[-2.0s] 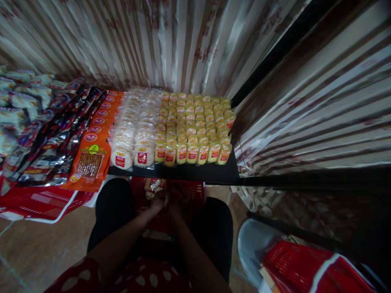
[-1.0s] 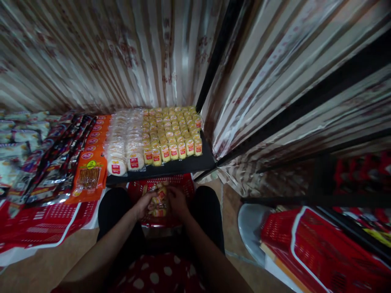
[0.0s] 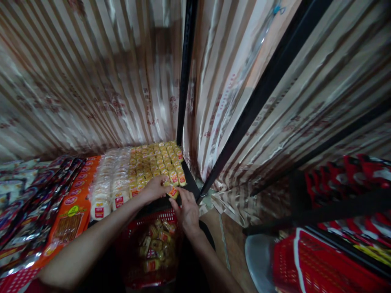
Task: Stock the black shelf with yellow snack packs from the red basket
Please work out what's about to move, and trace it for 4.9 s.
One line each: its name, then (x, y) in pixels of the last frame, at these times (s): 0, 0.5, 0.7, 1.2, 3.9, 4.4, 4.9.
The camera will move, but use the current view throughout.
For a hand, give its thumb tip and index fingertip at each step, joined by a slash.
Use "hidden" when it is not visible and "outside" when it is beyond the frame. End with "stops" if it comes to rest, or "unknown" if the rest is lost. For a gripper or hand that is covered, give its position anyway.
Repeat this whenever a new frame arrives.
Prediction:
yellow snack pack: (173, 193) (186, 155) (186, 153) (184, 156) (180, 156) stops
yellow snack pack: hidden hidden hidden hidden hidden (160, 214) (180, 173)
left hand: (172, 188)/(171, 185) (185, 153)/(184, 147) (184, 152)/(185, 148) (183, 156)/(182, 154) (156, 231)/(160, 229) (154, 212)/(155, 205) (174, 169)/(174, 162)
right hand: (173, 198)/(175, 187) (188, 163)/(190, 154) (188, 161)/(189, 154) (186, 160)/(183, 160) (156, 235)/(153, 233) (160, 215)/(160, 211) (176, 180)/(179, 169)

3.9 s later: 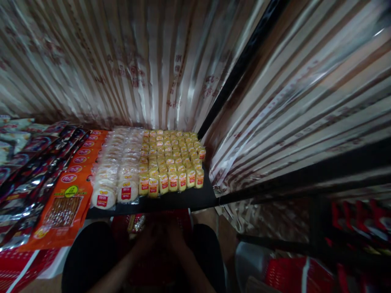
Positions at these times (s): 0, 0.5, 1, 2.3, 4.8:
yellow snack pack: hidden (169, 218) (204, 174) (208, 159) (201, 157)
left hand: (161, 229)/(164, 226) (171, 220)/(172, 211) (203, 173)/(203, 163) (208, 157)/(210, 156) (158, 227)/(159, 221)
right hand: (161, 234)/(157, 230) (177, 226)/(177, 219) (204, 187)/(210, 174) (211, 166)/(207, 160) (156, 220)/(154, 220)

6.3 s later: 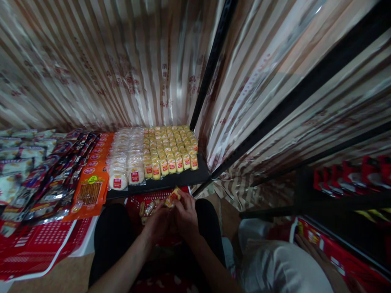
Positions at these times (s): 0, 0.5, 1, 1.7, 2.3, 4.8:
yellow snack pack: (173, 198) (170, 200) (189, 170) (204, 149) (199, 152) (197, 149)
left hand: (171, 210)/(171, 199) (171, 206)/(171, 193) (191, 172)/(188, 165) (204, 147)/(207, 144) (198, 149)/(198, 146) unknown
right hand: (176, 206)/(171, 202) (177, 203)/(171, 197) (192, 176)/(192, 166) (206, 156)/(206, 148) (200, 156)/(198, 152) (171, 210)/(166, 204)

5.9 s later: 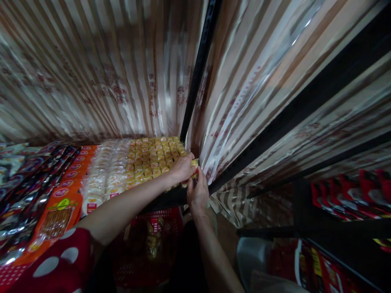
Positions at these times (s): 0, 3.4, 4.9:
left hand: (194, 167)/(195, 160) (163, 220)/(162, 221) (196, 173)/(197, 166)
right hand: (193, 179)/(198, 168) (165, 223)/(162, 220) (191, 198)/(195, 182)

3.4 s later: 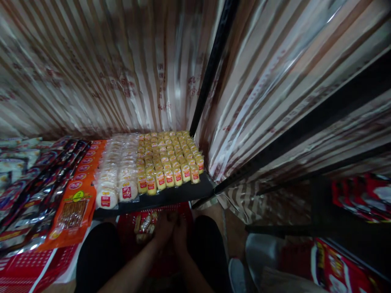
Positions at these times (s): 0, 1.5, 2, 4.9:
left hand: (174, 215)/(172, 215) (209, 169)/(210, 162) (205, 167)/(206, 163) unknown
right hand: (175, 218)/(172, 215) (203, 194)/(208, 178) (202, 190)/(205, 175) (168, 232)/(164, 225)

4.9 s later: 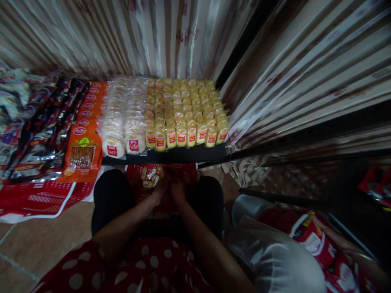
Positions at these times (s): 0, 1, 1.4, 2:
yellow snack pack: hidden (164, 191) (195, 170) (220, 144)
right hand: (173, 183)/(170, 178) (174, 192)/(168, 181) (194, 177)/(198, 166) (216, 160)/(228, 147)

